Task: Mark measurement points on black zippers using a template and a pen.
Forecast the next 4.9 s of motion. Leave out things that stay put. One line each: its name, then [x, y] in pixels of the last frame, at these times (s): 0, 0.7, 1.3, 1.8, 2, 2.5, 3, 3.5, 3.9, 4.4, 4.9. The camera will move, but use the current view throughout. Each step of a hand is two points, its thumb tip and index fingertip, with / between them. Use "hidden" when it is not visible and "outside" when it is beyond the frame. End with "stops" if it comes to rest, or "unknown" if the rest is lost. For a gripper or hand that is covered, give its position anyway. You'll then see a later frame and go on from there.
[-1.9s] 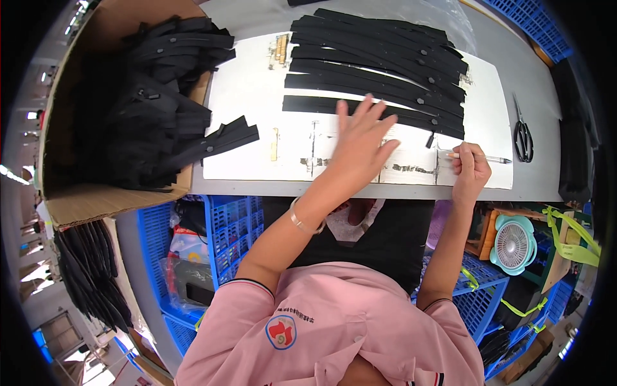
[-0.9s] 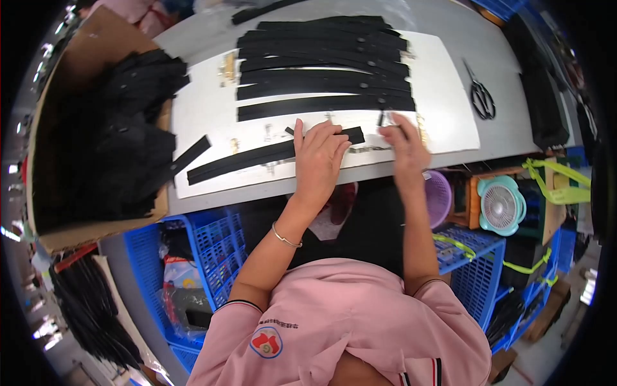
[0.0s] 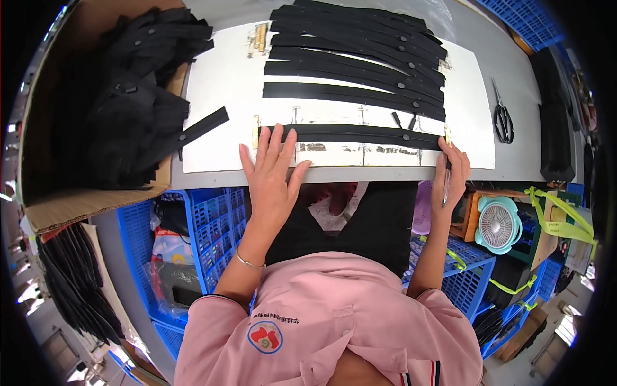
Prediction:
clear pen: [446, 181] [340, 115] [334, 118] [383, 124] [399, 121] [396, 122] [386, 119] [452, 129] [440, 129] [436, 130] [454, 143]
black zipper: [349, 134] [343, 134] [340, 134] [341, 132] [346, 132] [352, 133] [357, 132] [368, 132] [366, 133] [365, 132] [365, 113]
left hand: [304, 164]/[293, 133] [314, 163]/[291, 130] [314, 163]/[290, 129] [310, 163]/[288, 130] [309, 163]/[288, 129] [355, 167]/[348, 133] [352, 166]/[347, 134] [354, 161]/[350, 135] [408, 145]/[407, 134] [408, 143]/[407, 135] [400, 122]/[404, 81]
right hand: [441, 156]/[443, 141] [305, 117]/[307, 118] [303, 126]/[304, 129] [347, 119]/[343, 123] [373, 114]/[370, 118] [370, 116]/[369, 119] [367, 124]/[365, 129] [431, 119]/[424, 124] [422, 120]/[418, 123] [418, 128]/[415, 133] [429, 132]/[423, 138]

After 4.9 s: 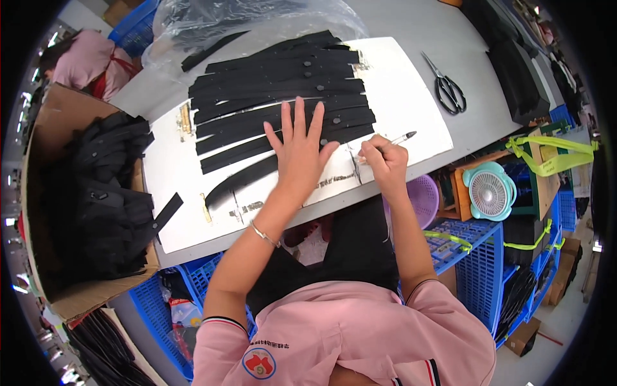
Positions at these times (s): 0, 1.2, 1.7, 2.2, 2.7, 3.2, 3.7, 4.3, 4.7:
clear pen: [393, 143] [385, 131] [383, 133] [332, 202] [391, 183] [396, 170] [267, 169] [266, 173] [258, 179]
black zipper: [161, 219] [159, 212] [169, 199] [253, 195] [289, 180] [282, 179] [282, 182] [276, 183] [283, 179]
left hand: [334, 145]/[321, 105] [165, 209]/[161, 202] [174, 195]/[170, 192] [307, 171]/[302, 161] [263, 214]/[242, 191] [255, 213]/[231, 192] stops
right hand: [363, 145]/[361, 152] [360, 134]/[357, 137] [356, 134]/[353, 136] [324, 183]/[323, 165] [383, 159]/[380, 147] [381, 152]/[381, 134] [241, 178]/[247, 179] [242, 184]/[246, 184] [241, 190]/[245, 190]

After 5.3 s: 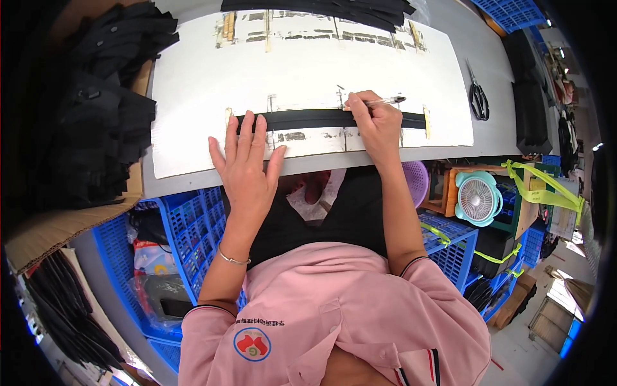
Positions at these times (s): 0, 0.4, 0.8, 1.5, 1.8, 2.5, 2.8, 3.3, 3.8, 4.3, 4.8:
clear pen: [377, 102] [370, 105] [370, 107] [428, 112] [420, 112] [418, 112] [449, 124] [447, 117] [442, 117] [441, 114] [291, 58]
black zipper: [330, 118] [332, 119] [332, 117] [343, 118] [332, 120] [326, 116] [325, 108] [332, 59] stops
heap of black zippers: [96, 106] [96, 106] [96, 106] [96, 106] [96, 106] [96, 106] [96, 106] [96, 106] [90, 111] [86, 118] [77, 115]
left hand: [280, 150]/[262, 120] [332, 134]/[330, 116] [330, 126]/[330, 117] [339, 124]/[340, 117] [387, 123]/[388, 116] [378, 124]/[383, 112] [383, 134]/[384, 109] [266, 56]/[248, 33] [85, 88]/[68, 106] [112, 89]/[84, 104] [128, 125]/[86, 147]
right hand: [351, 97]/[347, 103] [346, 98]/[346, 103] [346, 107]/[346, 116] [409, 103]/[401, 107] [400, 104]/[393, 108] [398, 109]/[395, 117] [426, 114]/[418, 118] [428, 104]/[417, 109] [421, 106]/[412, 110] [423, 103]/[413, 106] [255, 54]/[254, 47]

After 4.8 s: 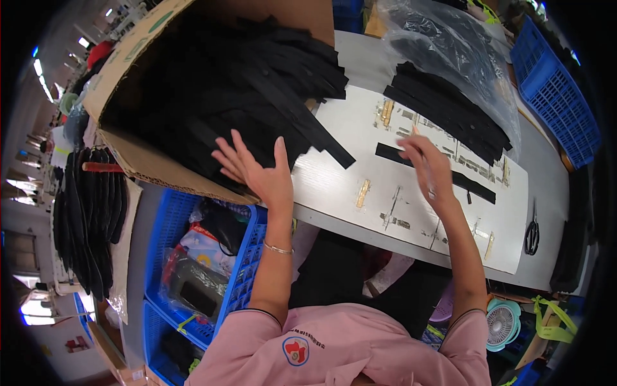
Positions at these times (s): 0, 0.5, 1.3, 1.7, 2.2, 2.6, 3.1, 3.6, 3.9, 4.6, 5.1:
clear pen: [425, 166] [298, 52] [309, 112] [319, 122] [355, 138] [354, 159] [389, 167] [390, 180] [398, 183] [431, 217] [457, 235]
black zipper: hidden hidden hidden hidden [370, 162] [368, 160] [328, 136] [350, 153] [351, 147] [356, 160] [391, 181]
heap of black zippers: [246, 101] [241, 100] [238, 104] [241, 105] [261, 92] [267, 102] stops
left hand: [278, 140]/[231, 130] [285, 160]/[231, 153] [311, 161]/[263, 150] [324, 161]/[279, 147] [324, 154]/[283, 138] [332, 163]/[297, 142] [332, 182]/[312, 160] [368, 188]/[356, 161] [391, 170]/[382, 135] [359, 160]/[363, 152] [382, 179]/[387, 170]
right hand: [404, 150]/[405, 144] [279, 73]/[287, 35] [307, 122]/[291, 93] [320, 133]/[302, 100] [341, 138]/[344, 116] [354, 144]/[346, 135] [377, 166]/[383, 155] [387, 170]/[387, 159] [395, 173]/[397, 161] [427, 206]/[426, 198] [453, 222]/[454, 214]

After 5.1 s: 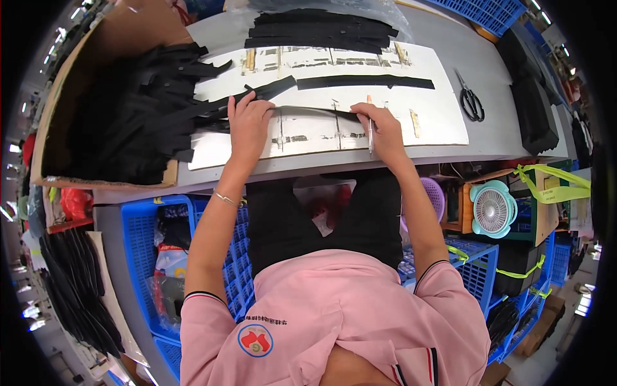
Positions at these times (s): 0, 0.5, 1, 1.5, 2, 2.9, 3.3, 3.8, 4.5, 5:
clear pen: [370, 127] [403, 135] [396, 158] [422, 128] [409, 117] [406, 122] [389, 109] [360, 113] [369, 114] [374, 112]
black zipper: [275, 110] [325, 124] [331, 130] [335, 129] [329, 130] [332, 131] [329, 131] [330, 131] [328, 129] [326, 127]
left hand: [269, 114]/[270, 104] [290, 126]/[285, 107] [343, 163]/[341, 130] [351, 164]/[350, 130] [342, 162]/[334, 130] [336, 161]/[332, 131] [339, 159]/[333, 131] [341, 158]/[329, 127] [335, 160]/[319, 128] [284, 151]/[275, 130]
right hand: [360, 117]/[354, 109] [393, 126]/[399, 111] [385, 147]/[395, 131] [405, 120]/[404, 111] [388, 116]/[388, 119] [388, 124]/[389, 130] [361, 107]/[357, 111] [338, 115]/[340, 117] [347, 121]/[344, 126] [351, 117]/[350, 122]

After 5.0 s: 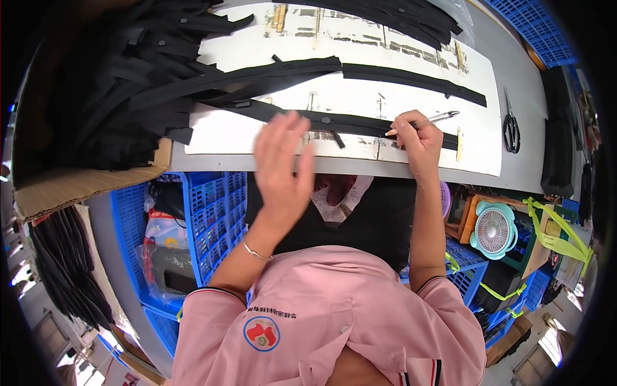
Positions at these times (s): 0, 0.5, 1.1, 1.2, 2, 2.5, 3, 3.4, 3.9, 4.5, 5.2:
clear pen: [424, 122] [425, 123] [401, 104] [388, 101] [343, 106] [373, 127] [399, 141] [433, 136] [423, 185] [440, 181] [367, 109]
black zipper: [364, 125] [364, 125] [363, 123] [362, 123] [364, 127] [366, 127] [367, 102] [375, 75] stops
black zipper: [255, 85] [255, 85] [255, 85] [255, 85] [255, 85] [255, 85] [242, 55] [283, 53] [355, 131] [369, 126] [363, 125]
left hand: [311, 149]/[305, 122] [263, 113]/[248, 86] [311, 153]/[303, 122] [311, 152]/[302, 122] [314, 152]/[305, 123] [312, 151]/[303, 122] [245, 48]/[243, 35] [282, 59]/[285, 49] [364, 132]/[370, 124] [317, 153]/[312, 121] [316, 155]/[300, 121]
right hand: [397, 120]/[392, 125] [399, 121]/[393, 125] [364, 101]/[360, 105] [349, 99]/[346, 102] [316, 112]/[318, 111] [321, 132]/[323, 127] [391, 121]/[394, 99] [426, 115]/[433, 99] [416, 165]/[435, 148] [433, 163]/[453, 148] [327, 109]/[323, 101]

